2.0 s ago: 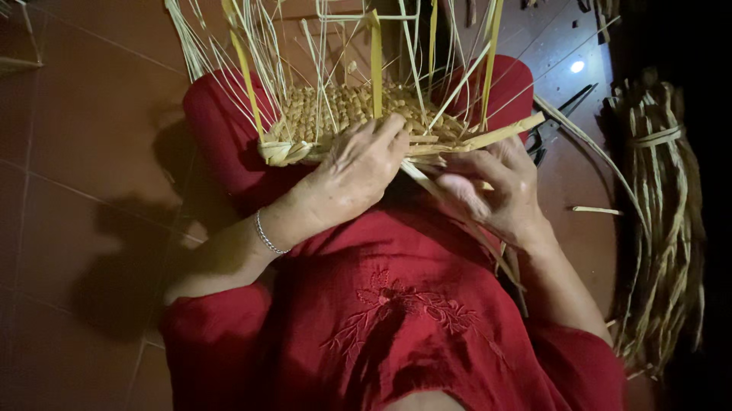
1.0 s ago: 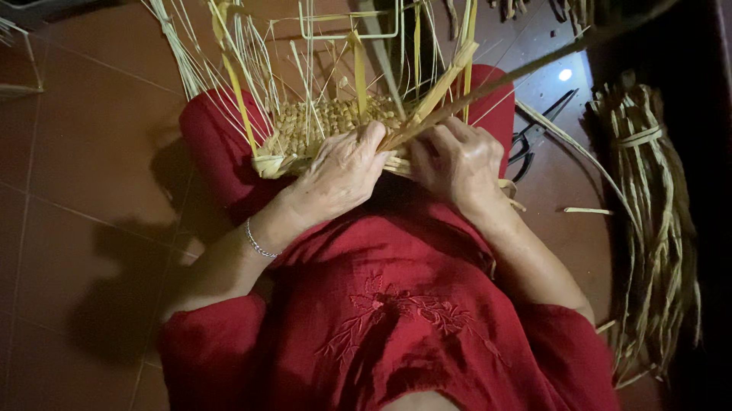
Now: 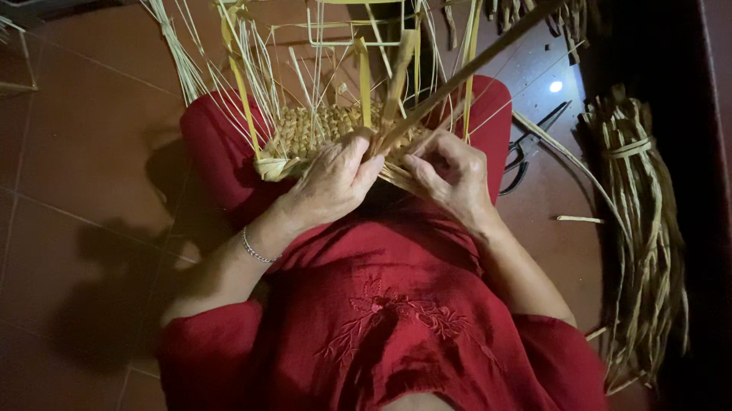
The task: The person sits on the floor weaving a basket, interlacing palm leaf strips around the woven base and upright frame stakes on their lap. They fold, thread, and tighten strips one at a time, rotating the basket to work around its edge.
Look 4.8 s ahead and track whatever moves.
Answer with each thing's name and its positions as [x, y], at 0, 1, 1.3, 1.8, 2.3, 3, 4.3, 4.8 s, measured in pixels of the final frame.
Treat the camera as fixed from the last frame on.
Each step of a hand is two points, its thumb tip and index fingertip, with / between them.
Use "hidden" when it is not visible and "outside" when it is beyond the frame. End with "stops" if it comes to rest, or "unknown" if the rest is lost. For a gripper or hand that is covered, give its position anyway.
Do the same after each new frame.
partly woven basket with upright frame stakes: [349, 126] [346, 125] [345, 125] [342, 125] [346, 127] [352, 116] [359, 104] [365, 106]
left hand: [382, 157]/[374, 146] [403, 165]/[411, 152] [410, 159]/[401, 159] [371, 154]/[368, 150] [370, 163]/[366, 155] [377, 144]/[377, 140] [386, 154]/[389, 142] [393, 164]/[389, 161]
right hand: [410, 158]/[415, 152] [420, 150]/[424, 130] [420, 148]/[423, 129] [403, 153]/[429, 157] [415, 190]/[425, 177] [459, 201]/[459, 181] [534, 147]/[537, 141] [415, 151]/[442, 144]

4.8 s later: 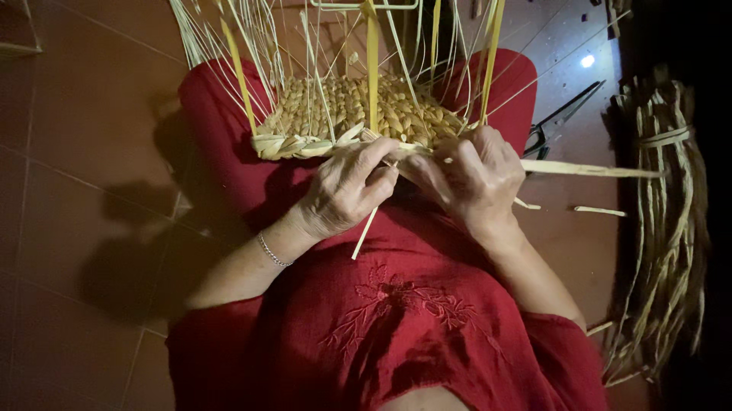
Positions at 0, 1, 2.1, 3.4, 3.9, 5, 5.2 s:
long pale palm leaf strip: [549, 168] [554, 146] [545, 6] [558, 75] [575, 60] [547, 86] [546, 84]
left hand: [391, 171]/[387, 170] [406, 141]/[417, 134] [400, 123]/[396, 106] [424, 151]/[413, 150] [416, 155]/[404, 154] [424, 117]/[423, 56] [427, 113]/[425, 52]
right hand: [417, 157]/[447, 153] [439, 190]/[449, 177] [428, 117]/[428, 94] [446, 143]/[459, 122] [447, 147]/[462, 127] [457, 141]/[467, 141] [455, 123]/[469, 125]

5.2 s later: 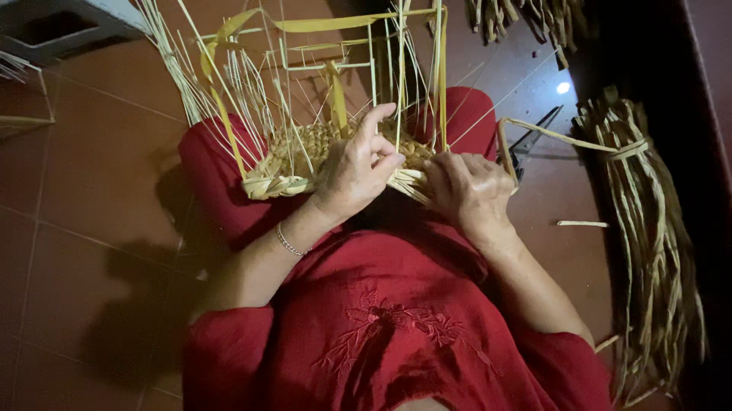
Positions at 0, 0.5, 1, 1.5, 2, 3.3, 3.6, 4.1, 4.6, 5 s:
long pale palm leaf strip: [503, 121] [505, 113] [505, 115] [504, 116] [501, 114] [502, 110] [502, 112] [508, 152] [505, 139] [534, 170]
left hand: [400, 154]/[391, 102] [400, 156]/[398, 124] [416, 173]/[421, 165] [426, 157]/[421, 165] [423, 165]/[427, 160] [420, 187]/[427, 174] [407, 208]/[402, 199] [416, 173]/[400, 179] [413, 161]/[400, 159] [419, 162]/[407, 157]
right hand: [427, 161]/[440, 163] [432, 168]/[437, 166] [445, 171]/[447, 163] [419, 214]/[426, 198] [447, 246]/[431, 213] [461, 166]/[451, 157] [432, 172]/[466, 174] [442, 198]/[453, 215] [433, 212]/[444, 191] [462, 179]/[466, 165]

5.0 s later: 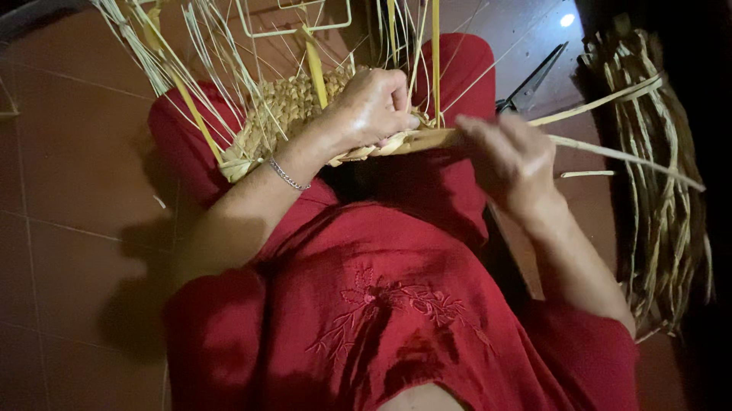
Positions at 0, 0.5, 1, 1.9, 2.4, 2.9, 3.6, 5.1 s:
partly woven basket with upright frame stakes: [315, 105] [323, 116] [320, 117] [310, 114] [311, 107] [317, 109] [314, 98] [257, 45]
long pale palm leaf strip: [538, 121] [571, 170] [548, 123] [518, 32] [567, 97] [403, 42] [462, 3] hidden
left hand: [412, 120]/[399, 115] [385, 146]/[373, 147] [422, 130]/[419, 125] [404, 95]/[399, 98] [411, 126]/[412, 103] [411, 140]/[419, 131] [459, 111]/[435, 111] [38, 116]/[70, 131]
right hand: [459, 136]/[463, 121] [446, 128]/[459, 127] [545, 138]/[553, 127] [417, 84]/[402, 68] [423, 98]/[415, 71] [454, 117]/[445, 96] [517, 64]/[500, 84] outside

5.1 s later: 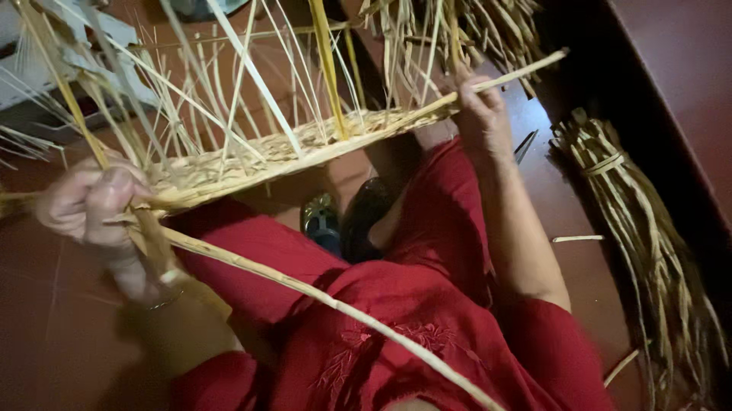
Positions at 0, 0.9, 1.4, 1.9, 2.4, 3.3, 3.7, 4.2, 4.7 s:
partly woven basket with upright frame stakes: [292, 137] [435, 126] [427, 102] [431, 103] [427, 104] [437, 106] [443, 107] [448, 106] [450, 110]
left hand: [121, 184]/[140, 197] [287, 128]/[281, 109] [303, 144]/[303, 112] [294, 119]/[311, 129] [294, 128]/[292, 121] [310, 126]/[303, 122] [337, 131]/[317, 122] [320, 150]/[314, 142] [329, 121]/[318, 120]
right hand: [465, 73]/[464, 75] [612, 130]/[626, 111] [579, 175]/[578, 190] [384, 157]/[376, 145] [318, 157]/[306, 141] [342, 144]/[330, 128] [355, 145]/[362, 138] [344, 124]/[350, 115] [360, 146]/[364, 150]

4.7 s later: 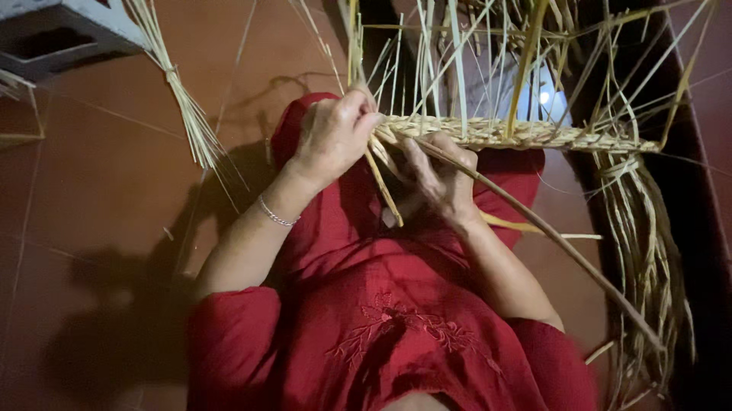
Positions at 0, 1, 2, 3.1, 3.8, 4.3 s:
partly woven basket with upright frame stakes: [503, 120] [451, 140] [512, 128] [518, 108] stops
left hand: [378, 113]/[368, 110] [317, 135]/[313, 137] [372, 141]/[374, 134] [390, 118]/[384, 116] [387, 128]/[408, 120] [381, 148]/[393, 140]
right hand: [408, 142]/[409, 146] [617, 190]/[633, 191] [679, 257]/[696, 264] [411, 134]/[426, 125] [418, 177]/[414, 160] [437, 159]/[422, 158]

